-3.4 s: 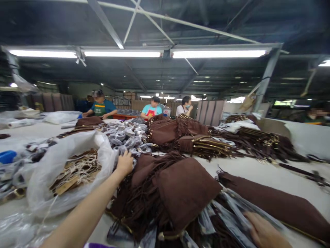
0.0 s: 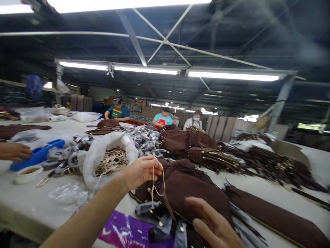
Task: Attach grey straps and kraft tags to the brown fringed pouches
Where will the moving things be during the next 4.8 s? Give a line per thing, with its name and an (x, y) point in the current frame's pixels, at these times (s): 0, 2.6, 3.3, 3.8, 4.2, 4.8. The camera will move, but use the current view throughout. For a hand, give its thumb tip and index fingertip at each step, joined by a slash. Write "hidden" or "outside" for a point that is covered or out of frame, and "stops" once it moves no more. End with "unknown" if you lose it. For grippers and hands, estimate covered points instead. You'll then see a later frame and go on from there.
kraft tag with string: (164, 202) hidden hidden hidden outside outside
plastic-wrapped grey wrist strap: hidden (199, 181) (197, 180) (195, 179) (209, 174) (220, 185)
left hand: (161, 162)/(156, 166) (227, 207)/(216, 202) unknown

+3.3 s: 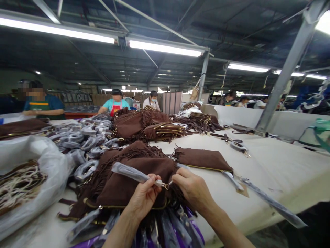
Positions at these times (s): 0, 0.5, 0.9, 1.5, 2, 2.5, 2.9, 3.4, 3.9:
kraft tag with string: hidden hidden (197, 213) (202, 217) (193, 209) (191, 207) hidden hidden hidden
plastic-wrapped grey wrist strap: (138, 165) (135, 165) (148, 154) (161, 159) stops
right hand: (175, 179)/(174, 184) (176, 181)/(177, 186) (173, 190)/(170, 188) (172, 188)/(175, 191) (177, 179)/(178, 184) (176, 178)/(175, 183) (177, 178)/(175, 182) (176, 181)/(177, 182) (175, 181)/(179, 183)

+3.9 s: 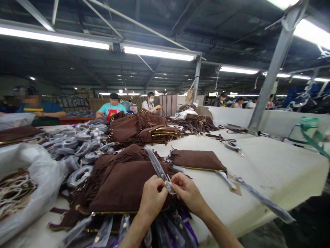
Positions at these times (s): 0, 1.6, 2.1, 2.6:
plastic-wrapped grey wrist strap: (156, 164) (161, 171) hidden hidden
left hand: (166, 187)/(167, 194) (163, 211)/(173, 216) unknown
right hand: (168, 183)/(172, 185) (174, 208)/(167, 193) unknown

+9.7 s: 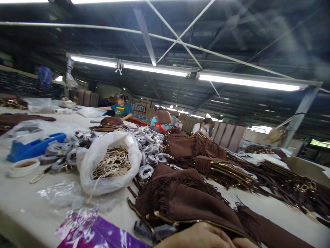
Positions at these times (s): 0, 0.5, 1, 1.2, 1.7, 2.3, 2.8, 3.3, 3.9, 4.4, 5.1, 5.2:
brown fringed pouch: (193, 207) (199, 209) (205, 212) (207, 213) (202, 214) (199, 212) (199, 214) (199, 215) stops
coiled grey strap: (146, 172) (149, 170) (178, 176) (214, 213) (216, 215) (201, 204) (206, 207) (216, 215) (215, 206) (217, 211) stops
left hand: outside (158, 178)/(156, 175) (181, 175)/(183, 167) (215, 211)/(215, 204) (223, 206)/(218, 211) (212, 216)/(217, 222) (213, 219)/(221, 224) (217, 222)/(226, 230) (221, 216)/(223, 226) (228, 232)/(235, 234) (228, 239)/(233, 239) (228, 238)/(231, 236)

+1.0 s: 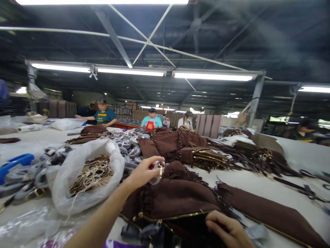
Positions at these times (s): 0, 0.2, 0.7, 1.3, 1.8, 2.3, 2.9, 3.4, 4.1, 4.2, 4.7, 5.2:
brown fringed pouch: (184, 199) (186, 199) (182, 202) (181, 201) (181, 202) (180, 203) (175, 204) stops
coiled grey strap: (156, 173) (188, 198) (192, 199) (180, 193) (183, 194) (191, 199) (187, 191) (189, 195) stops
left hand: (160, 171)/(163, 163) (192, 195)/(192, 189) (199, 189)/(196, 195) (191, 201)/(196, 205) (192, 203)/(199, 206) (195, 205)/(202, 209) (196, 199)/(198, 207) (202, 211)/(208, 210) (203, 216)/(206, 215) (203, 216)/(204, 213) stops

